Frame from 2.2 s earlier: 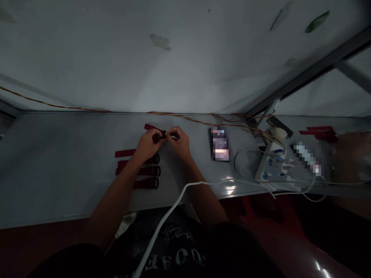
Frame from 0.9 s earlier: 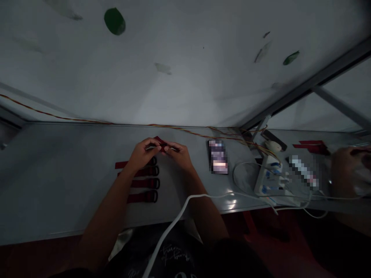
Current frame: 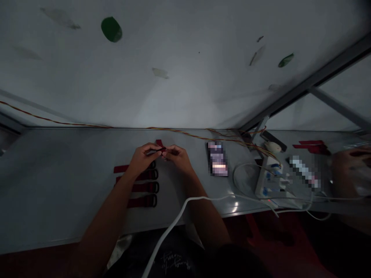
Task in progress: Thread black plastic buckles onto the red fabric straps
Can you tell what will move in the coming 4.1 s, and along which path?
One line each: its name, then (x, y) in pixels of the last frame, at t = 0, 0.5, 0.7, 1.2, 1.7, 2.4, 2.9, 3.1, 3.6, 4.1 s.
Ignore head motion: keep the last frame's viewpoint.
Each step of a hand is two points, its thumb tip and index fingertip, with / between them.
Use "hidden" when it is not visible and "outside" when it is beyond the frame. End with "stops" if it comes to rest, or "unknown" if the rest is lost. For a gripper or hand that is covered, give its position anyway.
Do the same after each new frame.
red fabric strap: (161, 148) (157, 146) (159, 146) (160, 150) (161, 154) (161, 153) (157, 155) (155, 156) (145, 164) (141, 161)
red fabric strap: (121, 168) (121, 168) (121, 168) (121, 168) hidden hidden hidden hidden hidden (130, 173)
red fabric strap: (144, 176) (144, 176) (144, 176) (144, 176) (144, 176) (144, 176) (144, 176) (144, 176) (144, 176) (133, 184)
red fabric strap: (142, 188) (142, 188) (142, 188) (142, 188) (142, 188) (142, 188) (142, 188) (142, 188) (142, 188) (135, 192)
left hand: (162, 152)/(160, 150) (162, 153)/(161, 152) (163, 152)/(161, 152) (161, 153)/(159, 149) (160, 153)/(157, 151) (161, 149)/(157, 153) (159, 155)/(160, 144) (156, 155)/(158, 145) (148, 158)/(151, 152) (144, 190)/(142, 169)
right hand: (162, 153)/(164, 150) (162, 150)/(162, 147) (163, 149)/(165, 147) (162, 148)/(163, 148) (157, 159)/(159, 149) (156, 157)/(158, 147) (156, 158)/(152, 150) (157, 157)/(152, 151) (157, 158)/(152, 152) (162, 199)/(161, 182)

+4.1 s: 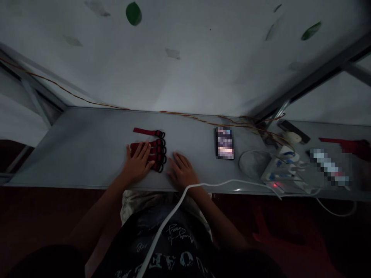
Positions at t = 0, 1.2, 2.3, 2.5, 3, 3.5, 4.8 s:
red fabric strap: (143, 145) (151, 133) stops
red fabric strap: (145, 151) (152, 138) stops
red fabric strap: (146, 158) (154, 140) stops
red fabric strap: (148, 165) (158, 147) (168, 159) (167, 161) (173, 173) stops
black plastic buckle: (160, 168) (169, 150) hidden hidden hidden hidden hidden
black plastic buckle: (163, 160) (172, 143) stops
left hand: (154, 161)/(153, 144) (162, 149)/(162, 144) (164, 159)/(166, 163) (167, 160)/(167, 165) (167, 161)/(171, 160) (163, 161)/(167, 162) (163, 161)/(169, 160)
right hand: (169, 171)/(168, 157) (173, 165)/(170, 156) (168, 160)/(167, 155) stops

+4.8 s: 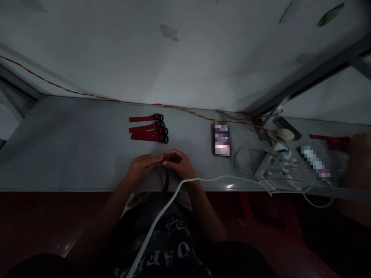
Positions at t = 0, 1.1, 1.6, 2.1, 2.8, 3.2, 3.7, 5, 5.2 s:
red fabric strap: (146, 137) (146, 137) (146, 137) (146, 137) (146, 137) (146, 137) (146, 137) (152, 140) (154, 142)
red fabric strap: (166, 177) (166, 163) (170, 165) (169, 163) (169, 176) (164, 170) (251, 145) (133, 158) (133, 158)
black plastic buckle: hidden hidden hidden (177, 152) (202, 131) stops
black plastic buckle: hidden hidden hidden hidden (158, 158) (161, 166) (190, 146) (208, 137) (208, 137)
left hand: (157, 160)/(163, 160) (167, 166)/(164, 164) (169, 168)/(165, 166) unknown
right hand: (163, 163)/(166, 155) (165, 161)/(166, 157) (173, 153)/(172, 157) (177, 154)/(178, 155) (168, 163)/(164, 156) (178, 160)/(172, 157) (254, 138)/(250, 134) (166, 146)/(162, 138) (164, 146)/(162, 138)

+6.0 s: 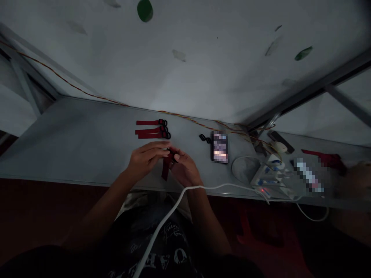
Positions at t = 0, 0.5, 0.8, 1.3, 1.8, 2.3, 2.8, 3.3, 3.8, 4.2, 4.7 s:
red fabric strap: (166, 164) (172, 168) (171, 171) (170, 160) (170, 159) (170, 167) (166, 167) (175, 164) (173, 163) (172, 168) (243, 142)
black plastic buckle: (173, 154) (174, 156) (175, 157) (176, 159) (180, 158) (177, 163) (171, 163) (182, 154) (200, 141) (195, 137) (195, 137)
black plastic buckle: hidden hidden hidden hidden hidden hidden hidden (162, 167) (157, 163) (157, 161) (176, 152)
left hand: (164, 153)/(170, 156) (165, 156)/(167, 158) (162, 161)/(170, 156) (165, 162)/(161, 155) (164, 164)/(166, 161) (168, 169)/(167, 174) (168, 173)/(162, 166) (172, 170)/(172, 171) (168, 168)/(165, 167) (167, 166)/(165, 163) (182, 157)/(184, 155)
right hand: (173, 155)/(170, 148) (169, 156)/(170, 150) (167, 158)/(171, 154) (167, 164)/(175, 155) (171, 165)/(178, 154) (168, 176)/(172, 158) (169, 165)/(164, 159) (182, 156)/(180, 150) (195, 140)/(196, 135) (169, 163)/(163, 160) (263, 147)/(259, 147)

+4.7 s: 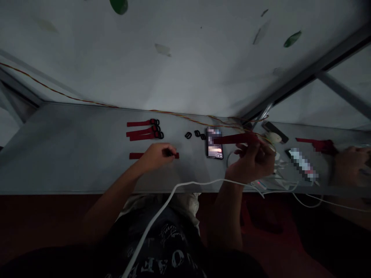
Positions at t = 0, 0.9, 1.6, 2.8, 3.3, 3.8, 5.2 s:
red fabric strap: (143, 137) (143, 137) (153, 135) (162, 172) (160, 167) (162, 177) (174, 183)
red fabric strap: (233, 139) (144, 146) (143, 151) stops
black plastic buckle: (168, 153) (198, 142) stops
left hand: (175, 157)/(177, 155) (140, 143)/(140, 146) (157, 138)/(156, 134) (158, 167)/(163, 168) (156, 168)/(157, 165) (150, 168)/(158, 163) (161, 199)/(159, 180)
right hand: (254, 141)/(251, 142) (168, 149)/(163, 147) (159, 139)/(158, 133) (168, 155)/(164, 158) (159, 166)/(164, 162) (161, 171)/(162, 164) (165, 173)/(162, 165)

